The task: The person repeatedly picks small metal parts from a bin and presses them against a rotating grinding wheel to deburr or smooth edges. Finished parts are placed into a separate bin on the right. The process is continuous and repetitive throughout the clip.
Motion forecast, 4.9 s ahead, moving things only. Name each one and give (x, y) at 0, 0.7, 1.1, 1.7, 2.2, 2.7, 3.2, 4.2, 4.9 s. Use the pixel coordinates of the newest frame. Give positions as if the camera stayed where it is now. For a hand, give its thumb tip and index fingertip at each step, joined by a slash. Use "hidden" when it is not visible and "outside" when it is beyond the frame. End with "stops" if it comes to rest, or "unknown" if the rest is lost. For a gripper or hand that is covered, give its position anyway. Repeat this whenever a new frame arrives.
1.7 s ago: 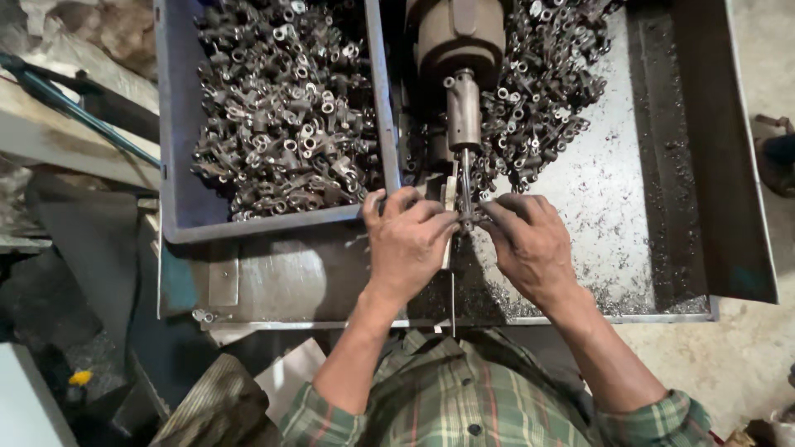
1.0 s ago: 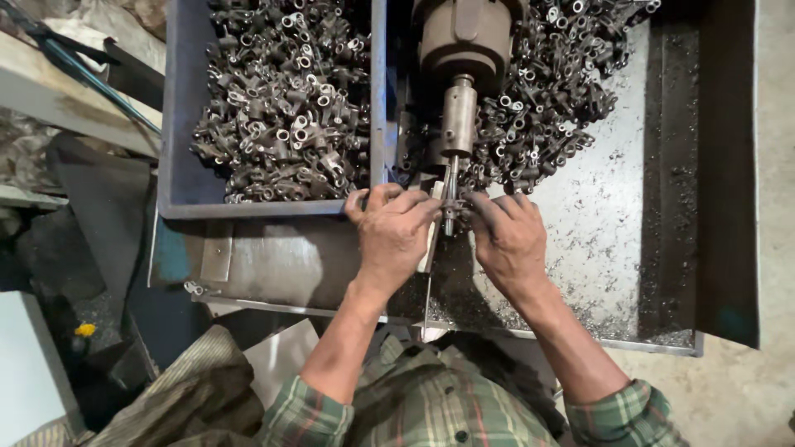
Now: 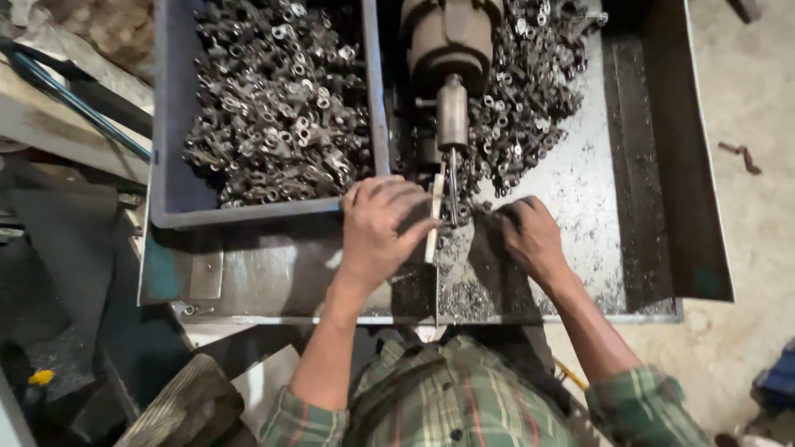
small metal rocker arm: (488, 212) (453, 243) (456, 225) (455, 222) (454, 214) (457, 203) hidden hidden hidden
left hand: (436, 224)/(426, 196) (443, 258)/(440, 224) (444, 238)/(440, 217) (444, 231)/(440, 200) (438, 220)/(441, 207) (445, 219)/(446, 199) (394, 190)/(397, 175) (450, 255)/(436, 208) (442, 237)/(440, 203)
right hand: (499, 215)/(502, 212) (474, 247)/(478, 250) (477, 222)/(475, 221) (465, 219)/(469, 211) (465, 209)/(467, 200) (473, 201)/(472, 191) (480, 218)/(481, 206) (484, 237)/(489, 222) (472, 230)/(479, 222)

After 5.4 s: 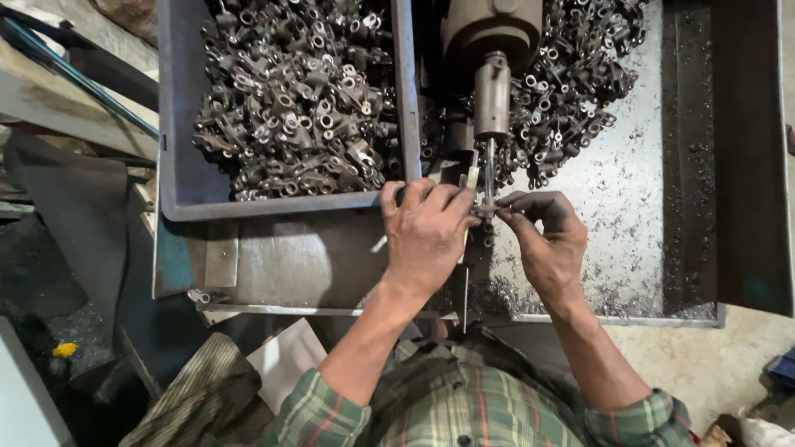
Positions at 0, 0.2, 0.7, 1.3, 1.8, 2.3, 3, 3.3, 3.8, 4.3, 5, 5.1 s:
small metal rocker arm: (487, 211) (487, 204) (488, 194) (436, 170) hidden hidden hidden hidden hidden hidden hidden hidden
small metal rocker arm: (488, 235) (488, 235) (488, 235) (495, 202) (502, 236) (486, 227) (487, 224) (489, 220) (490, 212) (489, 205) (490, 209) (487, 233)
left hand: (469, 215)/(472, 190) (472, 212)/(475, 195) (479, 206)/(474, 196) (451, 180)/(443, 162) (483, 247)/(478, 216) (475, 235)/(466, 209) (472, 227)/(470, 215) (473, 225)/(473, 211) (469, 220)/(472, 203) (472, 209)/(473, 196) (477, 215)/(476, 206) (470, 234)/(473, 224)
right hand: (511, 212)/(516, 203) (511, 206)/(516, 197) (507, 196)/(516, 186) (487, 197)/(495, 189) (525, 225)/(520, 216) (507, 222)/(506, 212) (504, 220)/(520, 219) (509, 214)/(524, 213) (515, 215)/(524, 212) (513, 202)/(523, 200) (513, 206)/(524, 195) (522, 215)/(525, 203)

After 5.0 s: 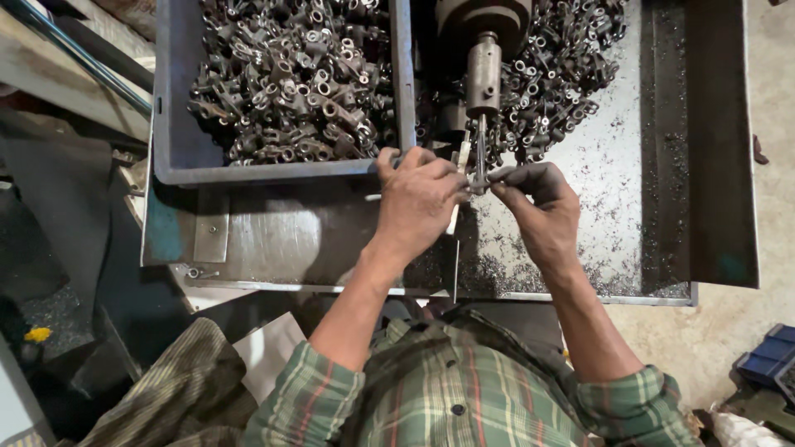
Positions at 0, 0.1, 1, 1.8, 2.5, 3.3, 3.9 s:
small metal rocker arm: (479, 186) (477, 210) hidden hidden hidden hidden hidden
small metal rocker arm: hidden hidden (485, 186) (524, 209) (506, 136) (473, 204) (476, 200)
left hand: (467, 198)/(466, 189) (459, 215)/(462, 205) (460, 191)/(454, 178) (461, 195)/(456, 185) (457, 186)/(453, 173) (460, 220)/(454, 184) (462, 208)/(459, 180)
right hand: (501, 190)/(511, 180) (509, 199)/(512, 187) (496, 211)/(479, 185) (548, 217)/(548, 202) (514, 162)/(519, 147) (496, 206)/(504, 193) (496, 202)/(507, 199)

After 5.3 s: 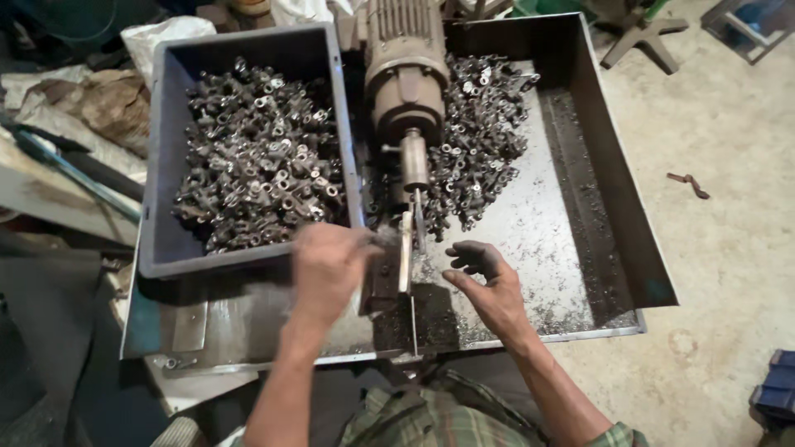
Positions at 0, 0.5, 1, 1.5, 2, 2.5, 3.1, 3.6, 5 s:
pile of small metal parts: (478, 139) (478, 139) (478, 139) (478, 139) (478, 139) (476, 140) (478, 143) (484, 169) (483, 208)
right hand: (450, 274)/(457, 251) (487, 245)/(491, 232) (495, 263)/(498, 251) (492, 266)/(496, 256) (491, 183)/(497, 169) (446, 86)/(466, 55) (453, 86)/(476, 76) (485, 127)/(493, 135) (436, 88)/(445, 62)

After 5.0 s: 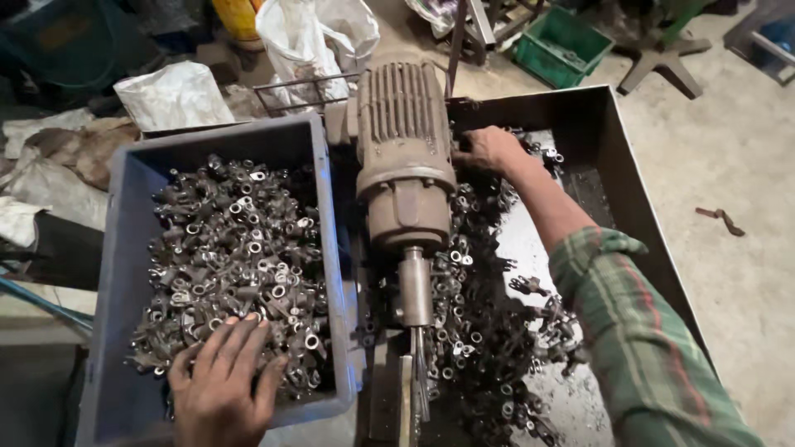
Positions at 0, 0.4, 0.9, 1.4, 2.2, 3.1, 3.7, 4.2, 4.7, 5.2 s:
pile of small metal parts: (497, 298) (494, 298) (497, 306) (499, 311) (501, 323) (498, 327) (509, 320) (515, 328) (506, 329) (503, 344)
left hand: (282, 355)/(263, 323) (283, 357)/(264, 324) (282, 357)/(263, 323) (291, 337)/(271, 311) (297, 325)/(275, 300) (292, 327)/(271, 301) (284, 357)/(266, 325) (280, 355)/(262, 324) (264, 341)/(252, 324) (282, 320)/(264, 308)
right hand: (441, 152)/(451, 121) (439, 153)/(443, 126) (446, 169)/(437, 161) (475, 204)/(472, 201) (494, 259)/(491, 258) (523, 252)/(521, 245) (473, 156)/(486, 122) (508, 183)/(514, 165) (550, 258)/(556, 245) (511, 286)/(524, 286)

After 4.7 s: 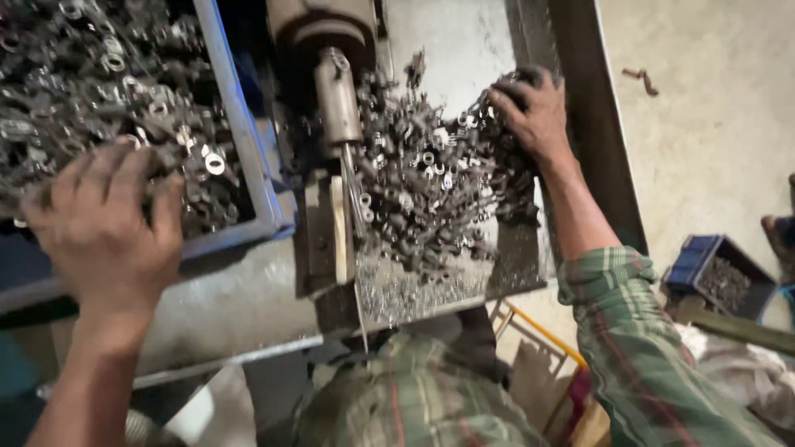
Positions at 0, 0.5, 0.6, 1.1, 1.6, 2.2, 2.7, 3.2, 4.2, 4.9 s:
small metal rocker arm: hidden hidden hidden hidden (404, 158) (377, 174) (370, 220) (370, 220) (364, 199) (350, 197)
pile of small metal parts: (441, 174) (438, 184) (456, 182) (439, 178) (457, 170) stops
left hand: (163, 194)/(141, 175) (178, 166)/(150, 152) (182, 165)/(151, 149) (186, 162)/(154, 143) (263, 159)/(233, 133) (323, 179)/(298, 144) (354, 248)/(321, 173) (357, 238)/(321, 170) (346, 213)/(318, 160) (343, 217)/(339, 193)
right hand: (486, 92)/(493, 80) (446, 123)/(459, 126) (401, 151)/(407, 150) (483, 130)/(499, 114) (422, 171)/(419, 145) (392, 186)/(386, 165) (391, 211)/(386, 199) (391, 213)/(397, 188) (386, 188)/(377, 149) (367, 192)/(367, 177)

